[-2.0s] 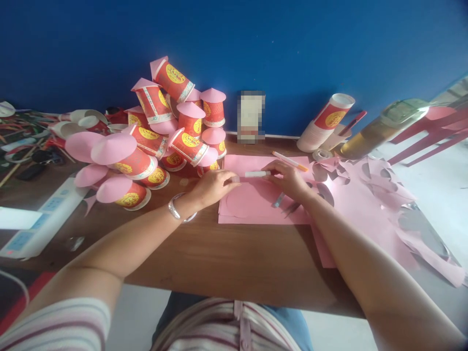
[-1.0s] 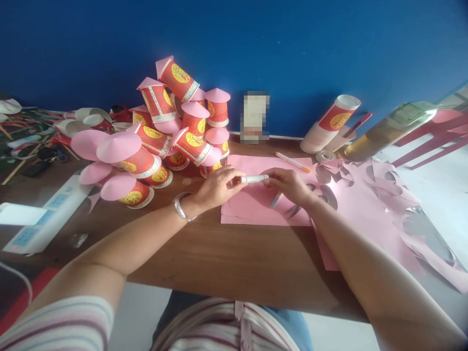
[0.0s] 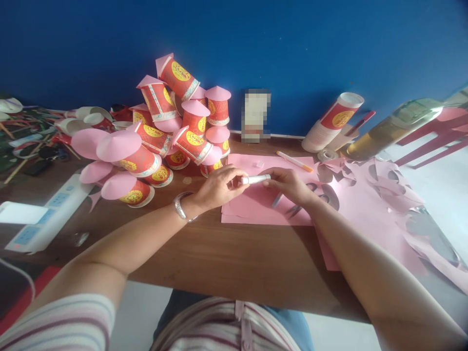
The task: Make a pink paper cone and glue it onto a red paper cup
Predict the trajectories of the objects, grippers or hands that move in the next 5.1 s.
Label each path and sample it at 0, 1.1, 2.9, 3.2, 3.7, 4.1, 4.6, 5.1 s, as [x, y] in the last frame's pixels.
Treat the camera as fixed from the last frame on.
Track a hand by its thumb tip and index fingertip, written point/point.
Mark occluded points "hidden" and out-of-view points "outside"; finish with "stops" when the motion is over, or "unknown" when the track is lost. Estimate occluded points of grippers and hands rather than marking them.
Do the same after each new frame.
white glue stick: [257, 178] [251, 189] [268, 174] [249, 189] [251, 182] [264, 176] [247, 186] [259, 179]
pink paper cone piece: [250, 194] [246, 206] hidden [245, 206] [248, 203] stops
left hand: [246, 183]/[246, 179] [234, 221]/[225, 217] unknown
right hand: [261, 182]/[259, 181] [244, 194]/[250, 194] [257, 178]/[262, 180] [243, 192]/[248, 193] [246, 186]/[248, 187] [255, 180]/[260, 182] [243, 189]/[246, 189] [253, 183]/[257, 184]

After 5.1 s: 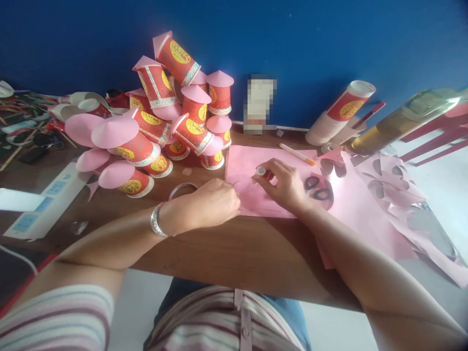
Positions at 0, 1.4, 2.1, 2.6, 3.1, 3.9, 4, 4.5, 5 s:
white glue stick: [261, 171] [259, 172] [256, 172] [286, 141] [341, 126] [316, 139] [317, 140] [301, 149] [288, 151]
pink paper cone piece: [250, 194] [256, 187] [258, 187] [268, 175] [278, 194] [278, 194] [278, 194] [278, 194] [256, 197]
small clear glue cap: [280, 133] [280, 133] [280, 133] [280, 133] [279, 133] [277, 134] [278, 135] [275, 145] hidden
left hand: [236, 207]/[227, 206] [249, 181]/[251, 167] [246, 174]/[248, 172] [253, 183]/[252, 160] [277, 136]/[285, 137] [280, 138]/[274, 134] [280, 138]/[274, 135] [274, 149]/[269, 141] [239, 196]/[246, 179]
right hand: [254, 175]/[259, 176] [265, 163]/[256, 164] [261, 176]/[258, 167] [280, 154]/[281, 151] [321, 135]/[319, 142] [302, 144]/[300, 146] [301, 145]/[299, 147] [291, 150]/[290, 149] [293, 155]/[289, 151]

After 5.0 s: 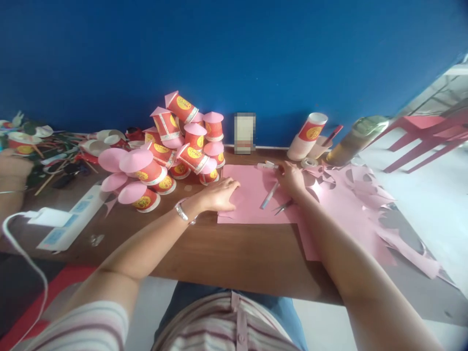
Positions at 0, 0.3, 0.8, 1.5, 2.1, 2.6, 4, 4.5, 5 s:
pink paper cone piece: [235, 200] [234, 197] [239, 179] [240, 180] [236, 181] [236, 184] [238, 192] stops
left hand: [233, 206]/[239, 191] [233, 201]/[235, 195] [240, 180]/[233, 182] [237, 179]/[230, 183] [235, 175]/[231, 178] [238, 179]/[230, 183] [241, 184]/[232, 194] [241, 184]/[233, 193] [242, 186]/[238, 191]
right hand: [278, 169]/[275, 166] [276, 168]/[273, 163] [250, 180]/[253, 182] [250, 176]/[255, 181] [245, 181]/[250, 184] [244, 181]/[249, 186] [242, 189]/[244, 182] stops

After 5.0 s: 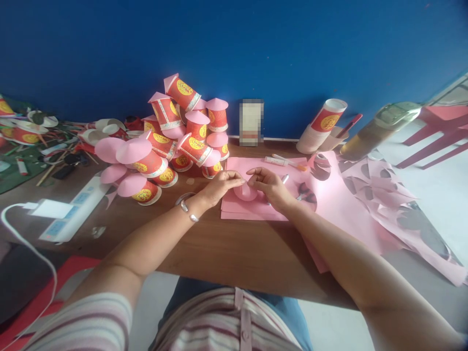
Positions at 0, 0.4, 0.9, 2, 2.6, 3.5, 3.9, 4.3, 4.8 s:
pink paper cone piece: [246, 189] [246, 187] [248, 181] stops
left hand: [247, 181]/[243, 186] [248, 178]/[242, 185] [246, 176]/[243, 180] [244, 177]/[242, 165] [247, 179]/[243, 165] [248, 180]/[244, 169] [246, 176]/[241, 173] stops
right hand: [248, 181]/[248, 175] [244, 183]/[249, 186] [251, 176]/[256, 181] [254, 176]/[256, 179] [249, 180]/[252, 181] [249, 179]/[253, 183] [249, 179]/[254, 186] stops

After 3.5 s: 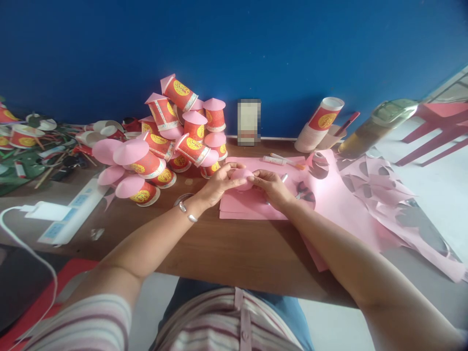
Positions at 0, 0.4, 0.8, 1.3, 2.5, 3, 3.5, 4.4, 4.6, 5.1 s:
left hand: [245, 179]/[242, 168] [243, 175]/[239, 172] [244, 175]/[240, 172] [242, 173]/[238, 170] [240, 171]/[237, 168] [238, 169]/[235, 165] [241, 172]/[238, 169] [237, 167]/[238, 164] [234, 165]/[238, 165] [239, 170]/[242, 166]
right hand: [247, 178]/[251, 183] [246, 179]/[252, 185] [245, 181]/[250, 186] [246, 180]/[252, 187] [246, 183]/[249, 185] [252, 172]/[252, 184] [246, 184]/[248, 186] [253, 171]/[253, 176] stops

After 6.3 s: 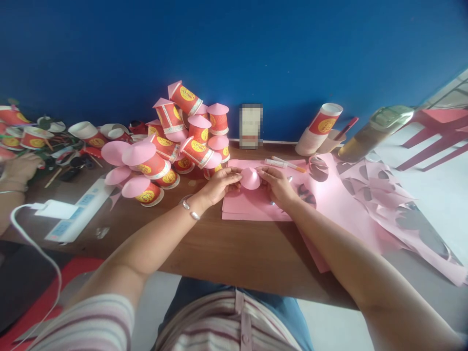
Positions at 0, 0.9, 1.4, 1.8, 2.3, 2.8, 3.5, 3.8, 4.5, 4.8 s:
pink paper cone piece: [250, 178] [213, 192] [202, 190] stops
white and blue pen: [290, 188] [290, 188] [290, 188] [290, 188] [290, 188] [290, 188] [290, 188] [290, 188] [293, 200] [291, 195]
left hand: [243, 177]/[240, 173] [208, 188]/[208, 185] [197, 188]/[196, 184] [194, 184]/[192, 180] [192, 183]/[188, 182] [223, 204]/[220, 206] [253, 218]/[257, 194] [251, 217]/[258, 194] [254, 215]/[259, 184] [247, 225]/[255, 193]
right hand: [258, 171]/[258, 173] [253, 182]/[249, 180] [252, 182]/[248, 183] [252, 183]/[247, 183] [251, 183]/[246, 185] [292, 178]/[285, 176] [296, 203]/[285, 192] unknown

